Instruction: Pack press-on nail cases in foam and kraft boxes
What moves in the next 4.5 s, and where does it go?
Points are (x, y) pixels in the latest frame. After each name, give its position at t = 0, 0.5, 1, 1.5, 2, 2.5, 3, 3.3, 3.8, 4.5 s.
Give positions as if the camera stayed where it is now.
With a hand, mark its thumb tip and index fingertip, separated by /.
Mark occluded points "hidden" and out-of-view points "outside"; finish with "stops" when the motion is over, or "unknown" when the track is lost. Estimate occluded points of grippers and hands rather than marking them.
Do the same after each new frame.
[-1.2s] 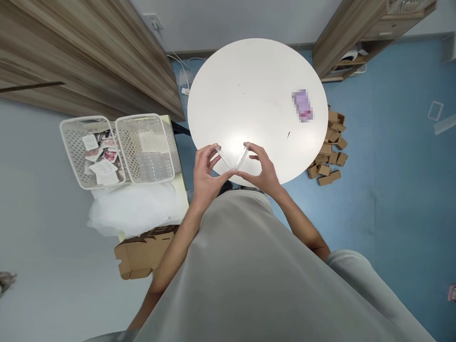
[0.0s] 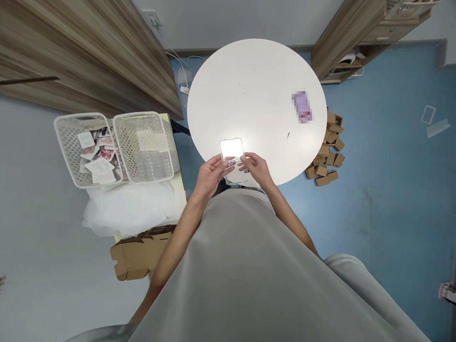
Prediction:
clear plastic nail case: (233, 160) (246, 160) (263, 157) (259, 159) (234, 159) (218, 147) (218, 141) stops
left hand: (229, 160)/(229, 154) (244, 161)/(242, 152) (266, 165)/(262, 155) (255, 158)/(250, 155) (230, 155)/(228, 154) (217, 145)/(214, 143) (218, 141)/(211, 136) (240, 135)/(234, 128) (289, 134)/(289, 127) (244, 148)/(242, 141)
right hand: (240, 156)/(240, 156) (246, 155)/(242, 161) (257, 155)/(256, 163) (266, 151)/(266, 159) (238, 154)/(242, 158) (249, 169)/(250, 173) (265, 171)/(265, 175) (286, 142)/(285, 143) (290, 104)/(293, 99) (280, 113)/(284, 104)

